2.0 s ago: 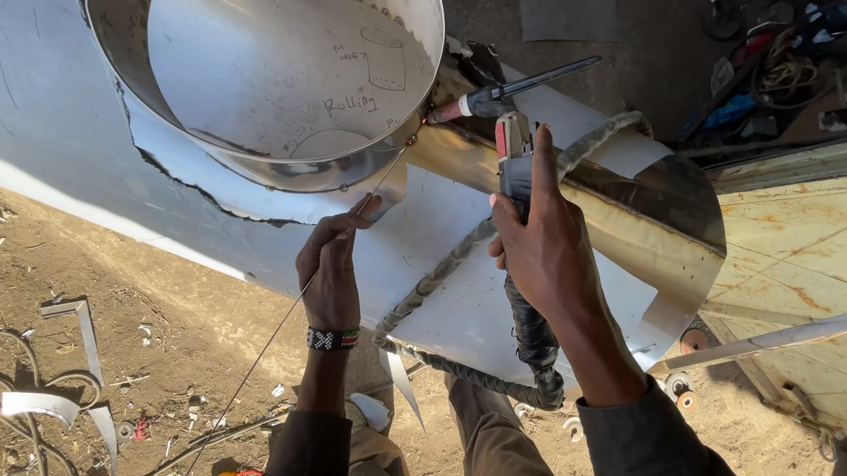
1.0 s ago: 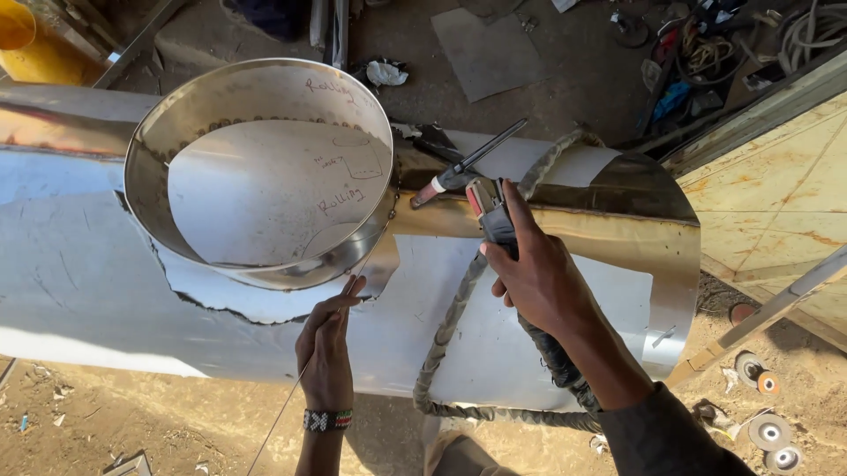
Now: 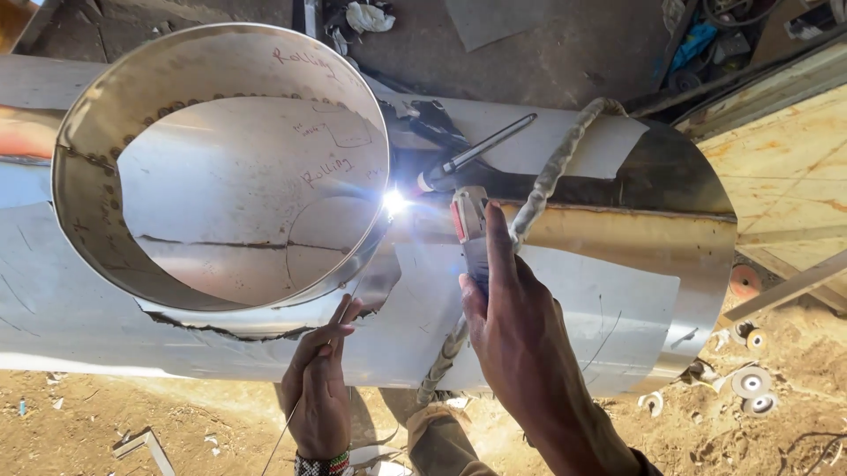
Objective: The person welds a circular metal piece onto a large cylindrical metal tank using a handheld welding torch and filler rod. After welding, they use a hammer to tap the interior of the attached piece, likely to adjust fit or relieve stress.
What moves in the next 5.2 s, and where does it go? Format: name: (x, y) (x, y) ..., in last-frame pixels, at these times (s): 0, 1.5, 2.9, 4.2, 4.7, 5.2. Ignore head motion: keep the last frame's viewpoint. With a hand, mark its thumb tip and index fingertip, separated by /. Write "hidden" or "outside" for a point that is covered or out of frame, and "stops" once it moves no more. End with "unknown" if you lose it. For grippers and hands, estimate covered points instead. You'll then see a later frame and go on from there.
TIG welding torch with wrapped cable: (475, 251) (429, 366) (429, 371) (418, 375) (411, 384) (397, 395)
thin metal filler rod: (303, 393) (266, 454) (253, 448) (234, 447) (233, 444) (225, 449)
left hand: (323, 352)/(353, 337) (306, 379)/(331, 367) (290, 386)/(321, 365) (277, 391)/(293, 391) (284, 382)/(295, 383) (280, 383)/(291, 384)
right hand: (459, 288)/(492, 205) (410, 389)/(456, 324) (410, 399)/(459, 332) (401, 399)/(448, 337) (390, 414)/(449, 345) (376, 419)/(433, 355)

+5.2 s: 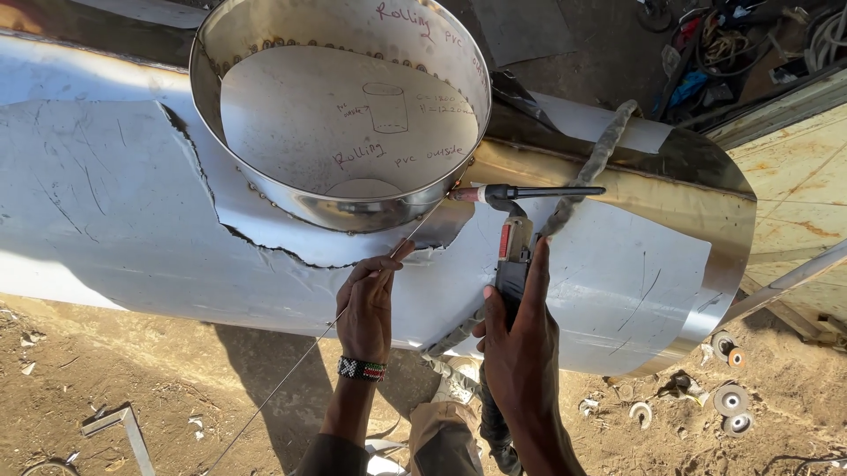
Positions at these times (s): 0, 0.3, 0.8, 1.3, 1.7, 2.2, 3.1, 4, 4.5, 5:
TIG welding torch with wrapped cable: (511, 272) (501, 279) (507, 276) (513, 274) (507, 272) (503, 274) (509, 279) (474, 297) (465, 301) (477, 295)
thin metal filler rod: (328, 328) (333, 327) (332, 327) (333, 326) (334, 326) (334, 329) (310, 331) (287, 337) stops
left hand: (381, 275)/(398, 271) (380, 273)/(400, 273) (382, 275)/(400, 278) (383, 278)/(399, 274) (383, 275)/(400, 271) (383, 275)/(405, 272) (369, 275)/(376, 277) (357, 276)/(367, 277) (358, 278)/(369, 274) (354, 276)/(364, 280)
right hand: (494, 291)/(545, 239) (483, 298)/(529, 247) (488, 292)/(541, 245) (493, 292)/(548, 245) (490, 293)/(538, 242) (485, 293)/(532, 242) (494, 297)/(543, 244) (452, 315)/(512, 268) (443, 317)/(496, 272) (456, 311)/(514, 265)

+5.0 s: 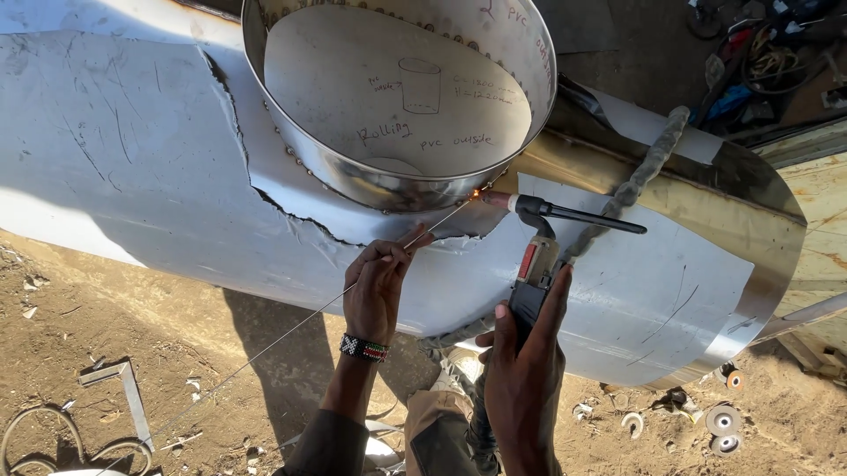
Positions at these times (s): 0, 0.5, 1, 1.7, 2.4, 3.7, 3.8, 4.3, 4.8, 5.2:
TIG welding torch with wrapped cable: (528, 294) (534, 290) (521, 294) (537, 295) (509, 286) (425, 299) (420, 299) (420, 296) (448, 298) (441, 297)
thin metal filler rod: (319, 311) (318, 307) (310, 306) (186, 337) (332, 216) (268, 223) (262, 224) (244, 225) (257, 219) (257, 222)
left hand: (393, 259)/(405, 265) (397, 253)/(408, 256) (393, 253)/(406, 256) (292, 285)/(313, 293) (339, 215)/(366, 232) (321, 216)/(362, 210) (319, 216)/(363, 211) (318, 217)/(356, 213) (313, 212)/(358, 206) (323, 214)/(364, 211)
right hand: (505, 309)/(571, 267) (512, 308)/(579, 266) (499, 309)/(557, 265) (512, 315)/(573, 267) (489, 299)/(549, 267) (391, 298)/(469, 291) (387, 298)/(463, 289) (386, 299)/(461, 285) (418, 303)/(494, 285) (406, 301)/(488, 281)

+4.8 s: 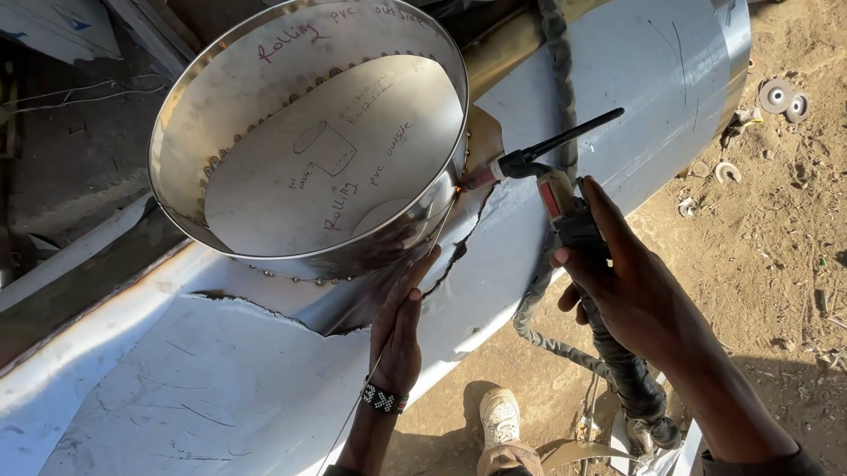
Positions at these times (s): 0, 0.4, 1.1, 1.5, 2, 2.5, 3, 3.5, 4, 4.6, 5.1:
TIG welding torch with wrapped cable: (573, 227) (570, 232) (565, 239) (568, 240) (575, 237) (558, 256) (547, 275) (543, 279) (547, 274) (555, 278) (535, 293)
thin metal filler rod: (386, 344) (388, 347) (391, 357) (381, 352) (380, 333) (363, 347) (356, 363) (356, 367) (345, 372) (310, 375) (329, 362)
left hand: (414, 292)/(432, 252) (421, 285)/(438, 250) (424, 290)/(440, 251) (417, 302)/(434, 256) (409, 296)/(431, 281) (392, 301)/(417, 289) (392, 302)/(418, 278) (394, 302)/(418, 281) (387, 319)/(415, 291) (361, 319)/(392, 292) (368, 312)/(395, 285)
right hand: (562, 255)/(587, 180) (556, 263)/(581, 182) (551, 272)/(572, 195) (553, 267)/(580, 190) (562, 264)/(592, 189) (546, 283)/(574, 208) (531, 302)/(567, 231) (527, 307)/(558, 239) (530, 299)/(569, 231) (544, 301)/(575, 231) (522, 315)/(558, 248)

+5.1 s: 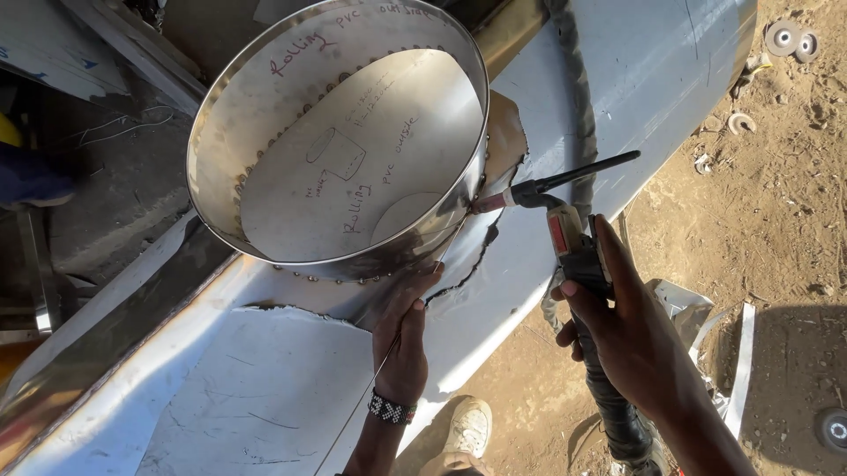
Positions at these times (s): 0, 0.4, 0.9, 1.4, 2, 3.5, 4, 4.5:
TIG welding torch with wrapped cable: (578, 263) (570, 269) (565, 276) (567, 273) (574, 257) (583, 257) (534, 336) (520, 321)
thin metal filler rod: (388, 354) (384, 356) (384, 364) (376, 367) (384, 349) (316, 339) (274, 387) (287, 370)
left hand: (417, 302)/(439, 274) (414, 301)/(437, 275) (417, 302)/(440, 276) (412, 304)/(439, 285) (412, 297)/(436, 271) (344, 307)/(383, 295) (326, 334)/(361, 323) (326, 346)/(365, 312)
right hand: (570, 286)/(594, 217) (560, 292)/(591, 224) (551, 300)/(576, 237) (552, 300)/(578, 231) (566, 282)/(592, 216) (572, 282)/(605, 218) (520, 354)/(564, 305) (503, 339)/(553, 283)

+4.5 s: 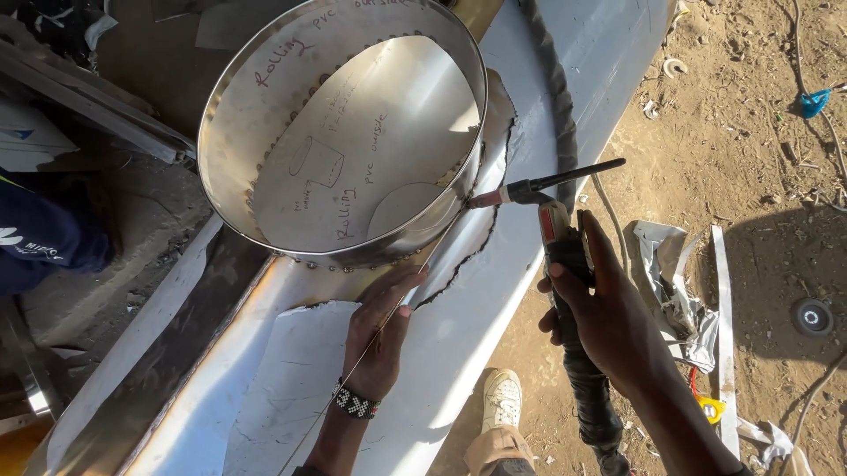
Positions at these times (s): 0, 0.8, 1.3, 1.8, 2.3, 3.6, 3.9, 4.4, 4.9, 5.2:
TIG welding torch with wrapped cable: (564, 251) (555, 258) (555, 258) (560, 255) (560, 253) (542, 281) stops
thin metal filler rod: (371, 341) (371, 349) (366, 356) (360, 358) (360, 358) (343, 376) (341, 380) (334, 383) (343, 373) (341, 376)
left hand: (403, 309)/(425, 275) (400, 300)/(422, 292) (397, 307)/(422, 297) (389, 313)/(417, 292) (395, 305)/(421, 288) (378, 321)/(405, 303) (377, 328)/(405, 305) (365, 337)/(395, 316) (374, 325)/(401, 298) (373, 325)/(399, 297)
right hand: (556, 268)/(583, 213) (543, 275)/(562, 227) (548, 280)/(563, 221) (548, 274)/(574, 214) (551, 269)/(576, 212) (532, 298)/(550, 244) (528, 303)/(535, 252) (530, 294)/(553, 240) stops

